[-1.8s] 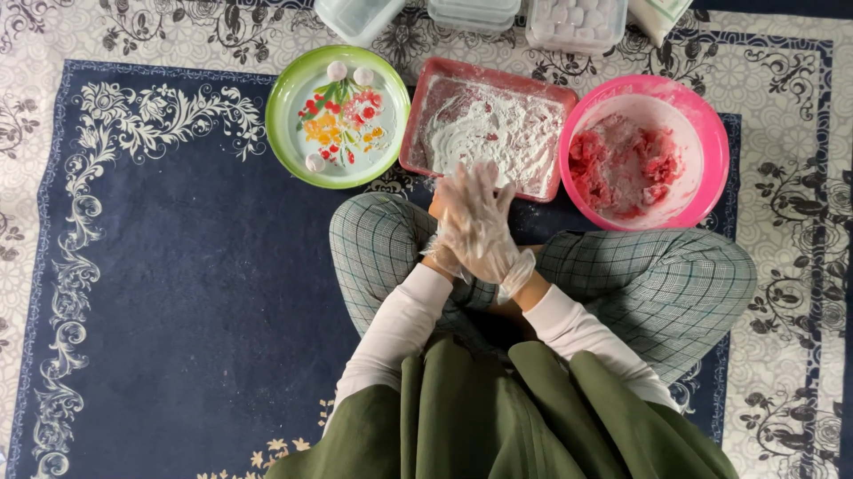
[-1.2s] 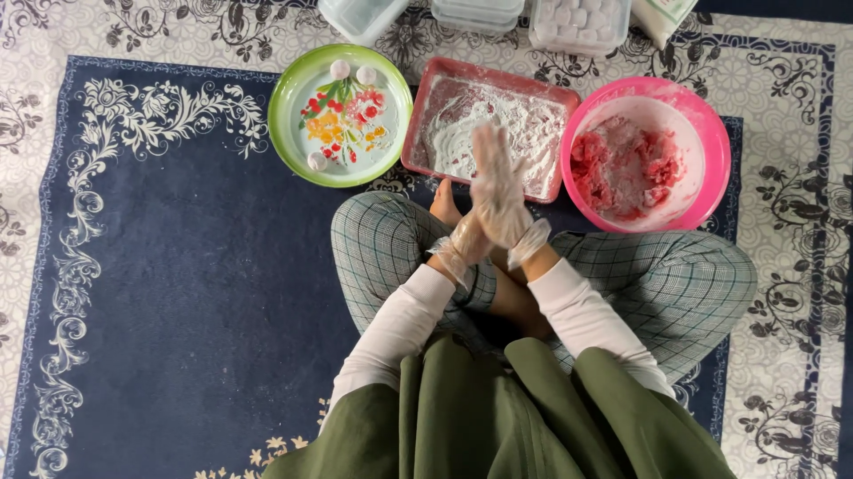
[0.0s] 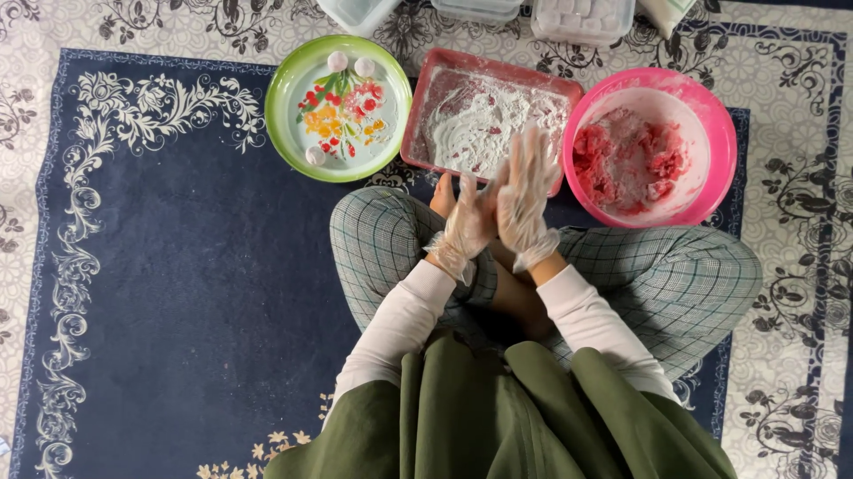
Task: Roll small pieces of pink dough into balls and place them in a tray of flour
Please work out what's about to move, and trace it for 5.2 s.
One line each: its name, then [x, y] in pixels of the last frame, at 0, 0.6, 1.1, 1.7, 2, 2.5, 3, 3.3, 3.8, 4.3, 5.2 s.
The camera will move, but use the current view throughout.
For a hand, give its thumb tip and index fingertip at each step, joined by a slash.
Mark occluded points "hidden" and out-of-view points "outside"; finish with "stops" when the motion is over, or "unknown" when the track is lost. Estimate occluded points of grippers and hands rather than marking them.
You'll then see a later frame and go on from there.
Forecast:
small pink dough ball: hidden hidden [494, 213] [500, 199] [470, 183] [510, 146] [521, 135] [521, 135] [492, 138] [499, 147] [519, 168]
left hand: [495, 183]/[514, 159] [510, 189]/[499, 154] [468, 173]/[522, 160] [454, 169]/[510, 162] [451, 158]/[470, 160] [516, 149]/[520, 139] [523, 119]/[522, 105] [437, 92]/[438, 59] [404, 89]/[409, 80] stops
right hand: [489, 187]/[509, 138] [477, 221]/[485, 154] [510, 182]/[509, 129] [532, 143]/[535, 116] [576, 177]/[577, 162] [602, 175]/[598, 169] [574, 178]/[572, 173] [543, 159]/[534, 144] [491, 139]/[496, 152] [503, 154]/[496, 143] [534, 175]/[528, 177]

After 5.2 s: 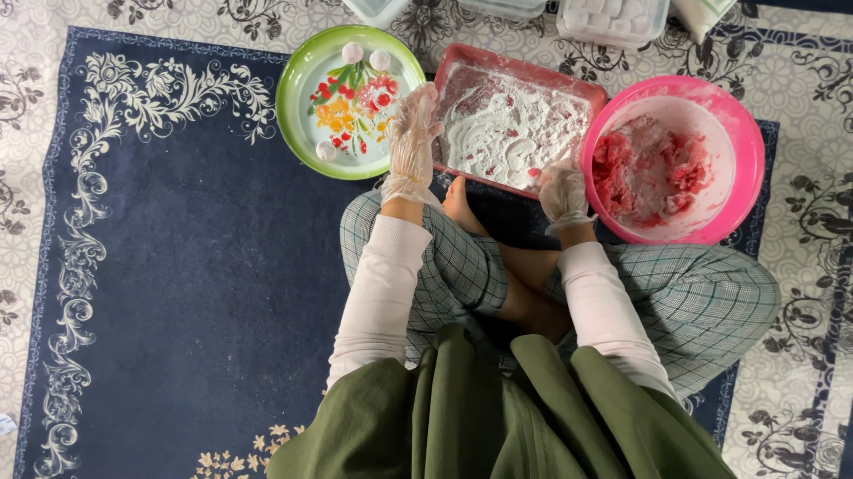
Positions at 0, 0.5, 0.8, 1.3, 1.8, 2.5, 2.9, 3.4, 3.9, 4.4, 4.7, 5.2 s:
small pink dough ball: [536, 174] [520, 153] [521, 154] hidden hidden hidden hidden hidden [520, 157] [512, 153] [509, 146] [505, 142]
left hand: [427, 98]/[432, 87] [426, 99]/[430, 87] [425, 98]/[431, 86] [425, 99]/[430, 84] [424, 98]/[428, 88] [424, 101]/[428, 92] [424, 101]/[430, 92] [426, 100]/[432, 93] [427, 100]/[434, 94] [450, 107]/[451, 97] [431, 103]/[438, 89] [449, 107]/[449, 95]
right hand: [551, 182]/[545, 183] [524, 158]/[535, 149] [533, 156]/[539, 158] [507, 169]/[499, 163] [497, 128]/[510, 145] [510, 172]/[520, 151] [525, 169]/[540, 162] [526, 156]/[530, 174] [517, 160]/[514, 144] [511, 153]/[516, 149] [507, 159]/[515, 130] [498, 149]/[508, 150]

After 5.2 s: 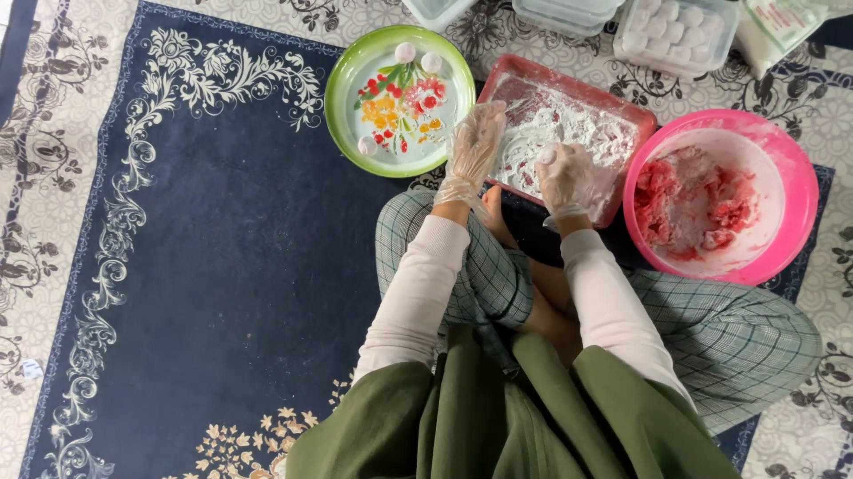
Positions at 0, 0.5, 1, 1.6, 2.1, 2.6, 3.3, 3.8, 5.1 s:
small pink dough ball: [546, 156] [564, 177] hidden hidden [440, 132] stops
left hand: [501, 116]/[503, 104] [566, 168]/[555, 136] [482, 81]/[494, 79] [433, 124]/[424, 109] [424, 117]/[409, 107] [524, 130]/[520, 111] [560, 160]/[564, 135] [552, 163]/[536, 132] [614, 264]/[647, 239]
right hand: [540, 162]/[550, 164] [556, 168]/[558, 154] [566, 194]/[598, 168] [578, 197]/[601, 179] [581, 195]/[602, 179] [717, 165]/[718, 169] [649, 200]/[689, 194] [637, 221]/[654, 215] [649, 233]/[652, 228]

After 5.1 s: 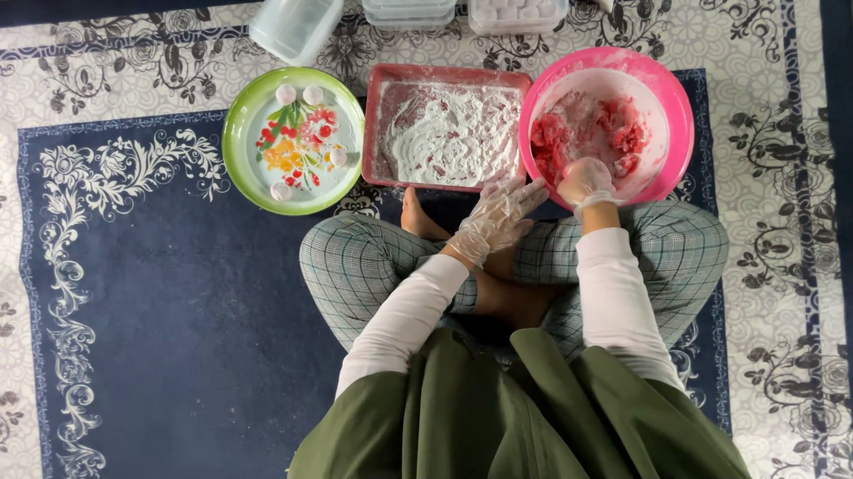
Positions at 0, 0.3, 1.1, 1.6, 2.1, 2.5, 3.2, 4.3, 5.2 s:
piece of pink dough: hidden [566, 172] [511, 188] [512, 188] [516, 177] [524, 177] [523, 181] [506, 176] [508, 183]
left hand: [531, 226]/[549, 194] [524, 228]/[544, 194] [519, 203]/[513, 172] [516, 195]/[516, 198] [517, 182]/[519, 197] [518, 190]/[515, 207] [519, 190]/[523, 183] [500, 183]/[510, 171] [514, 186]/[517, 187]
right hand: [563, 185]/[565, 179] [567, 167]/[567, 169] [512, 176]/[513, 173] [510, 202]/[503, 176] [508, 184]/[512, 174] [521, 172]/[521, 174] [539, 160]/[538, 167] [549, 166]/[562, 168] [500, 187]/[504, 192]

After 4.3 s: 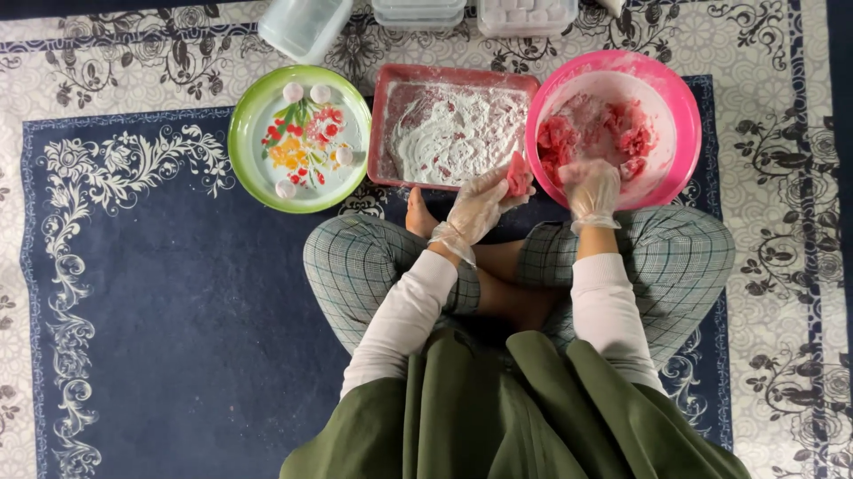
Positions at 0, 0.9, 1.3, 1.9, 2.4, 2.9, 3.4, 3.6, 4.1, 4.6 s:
piece of pink dough: [517, 174] [519, 181] [501, 180] [502, 194] [510, 201] [526, 195] [490, 189] [492, 190] [504, 198] [520, 202]
left hand: [511, 181]/[521, 169] [525, 185]/[528, 186] [506, 185]/[513, 186] [503, 212]/[504, 197] [519, 212]/[510, 222] [520, 208]/[513, 229] [485, 185]/[500, 220] [495, 190]/[499, 210] [515, 204]/[513, 210] [528, 216]/[524, 224]
right hand: [557, 166]/[571, 169] [512, 185]/[515, 191] [537, 175]/[542, 189] [495, 189]/[496, 202] [512, 188]/[515, 204] [526, 187]/[529, 178] [504, 191]/[494, 182] [542, 172]/[500, 183] [502, 189]/[498, 202] [519, 175]/[517, 195]

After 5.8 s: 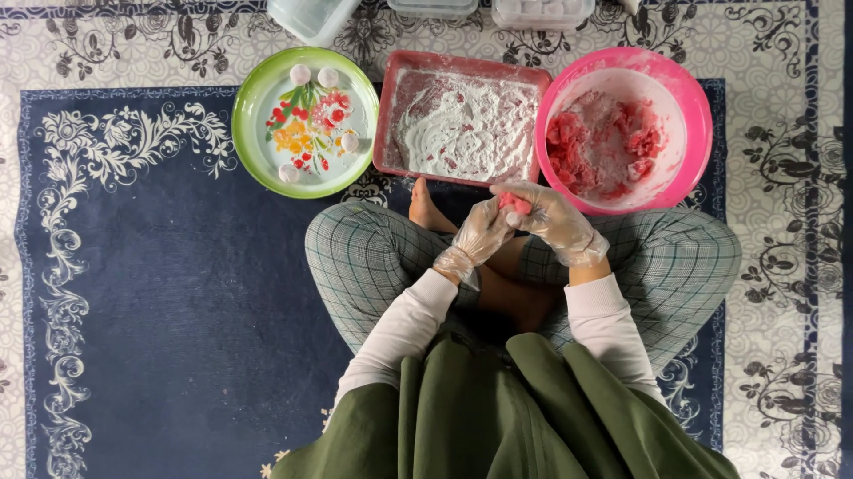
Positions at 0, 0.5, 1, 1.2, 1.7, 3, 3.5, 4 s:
piece of pink dough: [514, 204] [525, 203] [532, 201] [518, 198] [495, 192] [531, 219] [486, 205] [494, 202]
left hand: [510, 207]/[513, 218] [517, 202]/[514, 211] [532, 211]/[530, 224] [509, 197]/[518, 225] [502, 189]/[514, 202] [534, 233]/[537, 241] [488, 219]/[500, 210] [492, 216]/[499, 205]
right hand: [502, 212]/[495, 189] [521, 178]/[515, 202] [538, 170]/[535, 188] [531, 171]/[526, 177] [528, 189]/[506, 187] [544, 177]/[523, 201] [575, 156]/[579, 148] [568, 178]/[569, 175]

